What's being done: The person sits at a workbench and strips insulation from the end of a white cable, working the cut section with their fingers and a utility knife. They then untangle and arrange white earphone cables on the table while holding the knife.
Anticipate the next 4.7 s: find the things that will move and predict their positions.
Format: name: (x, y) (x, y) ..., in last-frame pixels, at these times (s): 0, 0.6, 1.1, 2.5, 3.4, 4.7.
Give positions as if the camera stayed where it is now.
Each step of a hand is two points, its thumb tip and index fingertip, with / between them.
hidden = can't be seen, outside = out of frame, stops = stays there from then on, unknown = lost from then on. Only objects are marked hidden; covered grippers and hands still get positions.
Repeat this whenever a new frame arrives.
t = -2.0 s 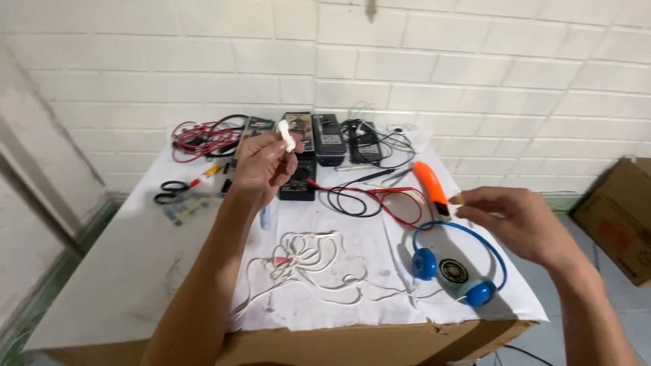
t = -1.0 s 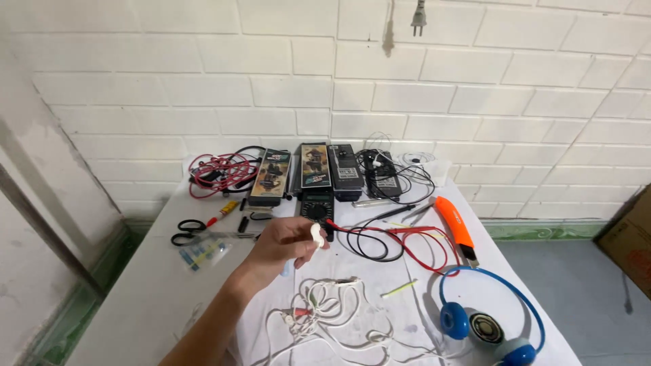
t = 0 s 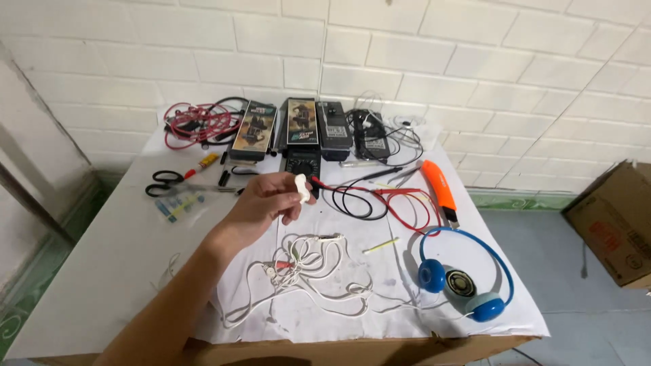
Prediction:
small white plastic casing: (302, 188) (299, 184) (294, 175) (288, 175) (305, 183) (304, 182)
yellow-green cotton swab: (380, 246) (345, 202) (305, 152) (305, 172) (321, 158) (314, 169)
left hand: (300, 197)/(308, 192) (296, 192)/(304, 186) (288, 182)/(301, 178) (282, 179)/(290, 180) (297, 186)/(308, 185) (297, 186)/(306, 185)

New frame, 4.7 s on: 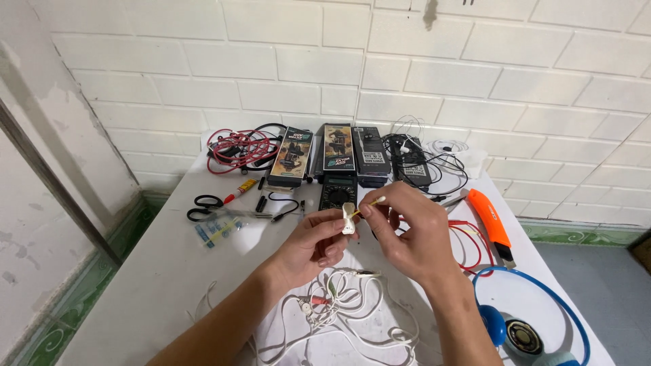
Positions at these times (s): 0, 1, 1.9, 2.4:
small white plastic casing: (349, 218) (340, 213) (339, 209) (343, 216)
left hand: (341, 221)/(351, 220) (338, 218)/(342, 221) (339, 215)/(336, 222) (340, 219)/(345, 220)

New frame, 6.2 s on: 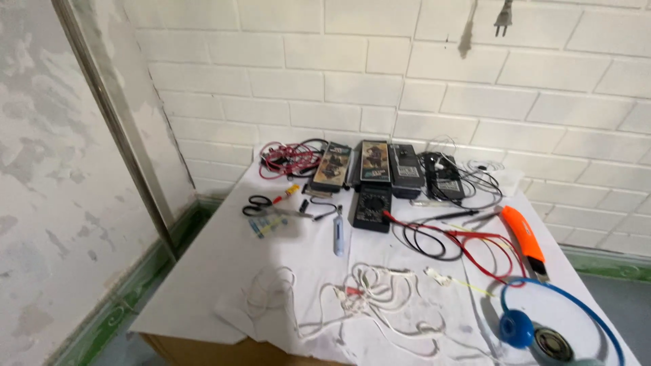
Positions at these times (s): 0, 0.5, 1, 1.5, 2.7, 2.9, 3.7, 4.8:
small white plastic casing: (437, 276) (437, 276) (437, 276) (437, 276) (434, 204) (425, 198) (418, 201) (413, 210)
light blue cleaning brush: (339, 233) (338, 220) (469, 315) (531, 325) (453, 226) (445, 226) (444, 233) (443, 242)

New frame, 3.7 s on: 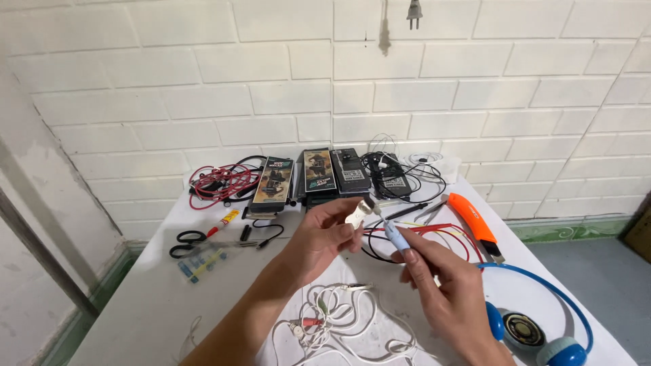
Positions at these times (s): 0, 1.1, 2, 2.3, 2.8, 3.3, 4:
small white plastic casing: (358, 213) (358, 222) (357, 260) (352, 250) (349, 245) (350, 235) (351, 235)
light blue cleaning brush: (398, 239) (398, 249) (401, 263) (409, 255) (398, 260) (415, 243) (417, 245)
left hand: (352, 231)/(367, 205) (355, 237)/(363, 208) (344, 264)/(369, 252) (345, 257)/(367, 241) (341, 254)/(366, 234) (350, 251)/(363, 218) (353, 252)/(364, 223)
right hand: (403, 259)/(396, 233) (405, 270)/(403, 243) (411, 282)/(404, 255) (420, 275)/(416, 250) (413, 277)/(409, 253) (424, 266)/(425, 241) (426, 265)/(428, 242)

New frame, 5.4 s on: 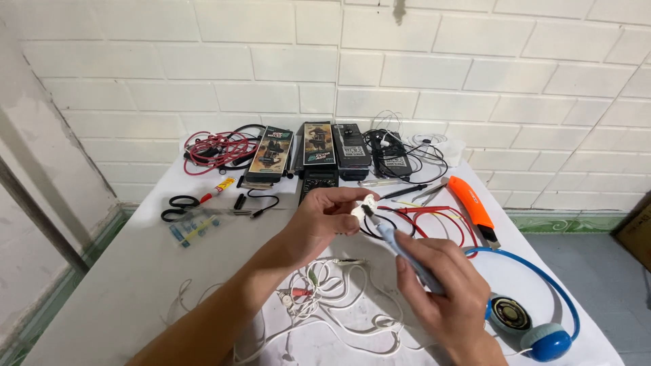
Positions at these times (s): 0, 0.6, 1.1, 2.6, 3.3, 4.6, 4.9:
small white plastic casing: (363, 208) (361, 213) (366, 224) (361, 210) (364, 214) (367, 221) (361, 217)
light blue cleaning brush: (398, 245) (410, 242) (401, 235) (400, 238) (408, 234) (408, 235) (395, 233)
left hand: (360, 226)/(377, 197) (352, 225)/(377, 206) (355, 227)/(379, 218) (346, 216)/(369, 201) (357, 225)/(369, 200) (352, 220)/(372, 214) (345, 215)/(367, 207)
right hand: (399, 262)/(402, 237) (409, 261)/(411, 239) (414, 251)/(408, 231) (418, 247)/(408, 231) (420, 247)/(412, 230) (421, 241)/(411, 227) (417, 238)/(412, 228)

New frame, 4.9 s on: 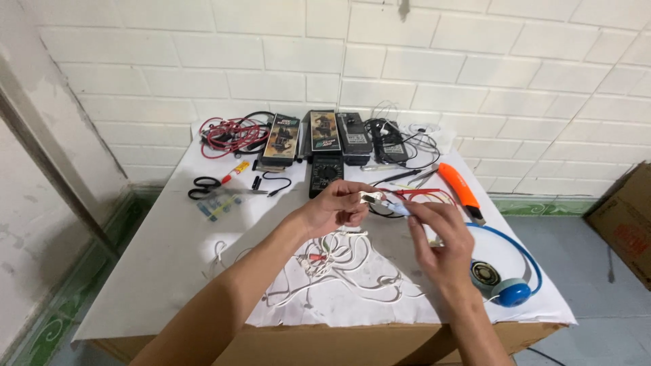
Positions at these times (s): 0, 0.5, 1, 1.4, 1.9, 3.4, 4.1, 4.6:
small white plastic casing: (370, 197) (325, 251) outside outside hidden (413, 227) stops
yellow-green cotton swab: hidden hidden (419, 247) (419, 247) (419, 247) hidden (364, 232) (368, 231)
light blue cleaning brush: (401, 208) (400, 212) (386, 244) stops
left hand: (360, 195)/(377, 189) (333, 276)/(329, 226) outside/(324, 335) outside (346, 231)/(333, 236) (351, 235)/(359, 230) (350, 229)/(359, 216) (349, 224)/(355, 211)
right hand: (417, 213)/(414, 205) (410, 221)/(409, 214) (378, 338)/(380, 290) outside (426, 320)/(423, 304) (430, 241)/(428, 239) (362, 247)/(362, 243) (368, 250)/(371, 237)

